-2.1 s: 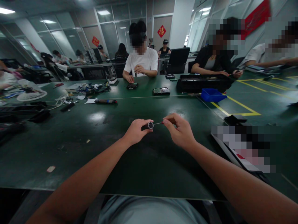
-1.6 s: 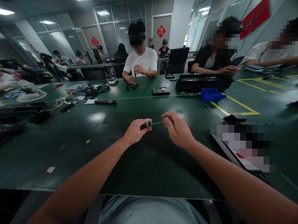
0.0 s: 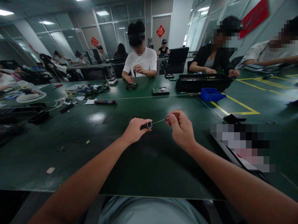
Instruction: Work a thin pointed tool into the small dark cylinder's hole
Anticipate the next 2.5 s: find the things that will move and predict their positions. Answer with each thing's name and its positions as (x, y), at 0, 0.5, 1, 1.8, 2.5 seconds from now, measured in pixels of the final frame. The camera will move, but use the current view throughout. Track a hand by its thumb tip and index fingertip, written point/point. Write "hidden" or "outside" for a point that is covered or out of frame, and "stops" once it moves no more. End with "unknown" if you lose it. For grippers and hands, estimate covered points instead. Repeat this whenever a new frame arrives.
small dark cylinder: (146, 126) (146, 127) (145, 124) (147, 131) (117, 116)
small round end cap: hidden (150, 126) (151, 132) (151, 132) hidden
left hand: (150, 129)/(152, 121) (150, 131)/(152, 122) (149, 127)/(150, 120) (153, 134)/(152, 128) (120, 108)/(122, 105)

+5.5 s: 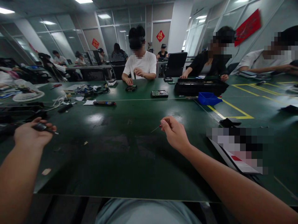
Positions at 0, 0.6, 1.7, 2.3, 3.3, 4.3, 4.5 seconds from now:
small dark cylinder: (41, 128) (133, 124) (145, 129) stops
left hand: (45, 123)/(46, 118) (135, 122)/(139, 115) (149, 133)/(151, 125) (148, 131)/(151, 122) stops
right hand: (162, 121)/(161, 124) (163, 120)/(161, 123) (164, 120)/(162, 121) (164, 121)/(161, 120) (161, 121)/(166, 128) (163, 121)/(161, 119) (166, 116)/(163, 119)

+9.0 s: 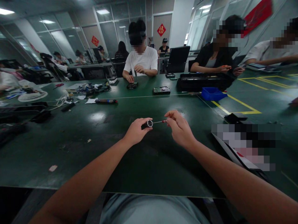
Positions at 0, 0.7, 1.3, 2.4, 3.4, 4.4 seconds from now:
small dark cylinder: (147, 124) (149, 125) (148, 126) (149, 127) (142, 116) (123, 114)
left hand: (151, 128)/(153, 119) (152, 128)/(156, 120) (152, 129)/(155, 120) (152, 130)/(154, 122) (148, 114)/(148, 116) (126, 109)/(129, 109)
right hand: (168, 117)/(165, 119) (171, 110)/(170, 116) (166, 115)/(165, 117) (169, 115)/(168, 118) stops

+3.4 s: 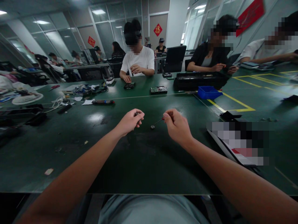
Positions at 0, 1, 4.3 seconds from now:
small dark cylinder: (138, 116) (120, 115) hidden
left hand: (144, 114)/(144, 116) (123, 110)/(125, 109) (50, 114)/(49, 110)

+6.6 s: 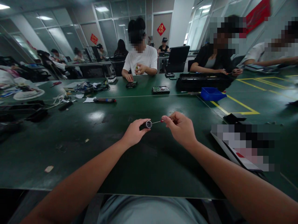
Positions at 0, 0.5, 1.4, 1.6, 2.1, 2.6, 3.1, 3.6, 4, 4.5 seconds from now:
right hand: (163, 117)/(167, 123) (162, 121)/(161, 120) (164, 122)/(159, 120) (164, 120)/(160, 119) (166, 119)/(160, 120) (168, 112)/(165, 116) (169, 111)/(167, 116) (169, 113)/(167, 115) (161, 120)/(168, 125) (164, 120)/(162, 123)

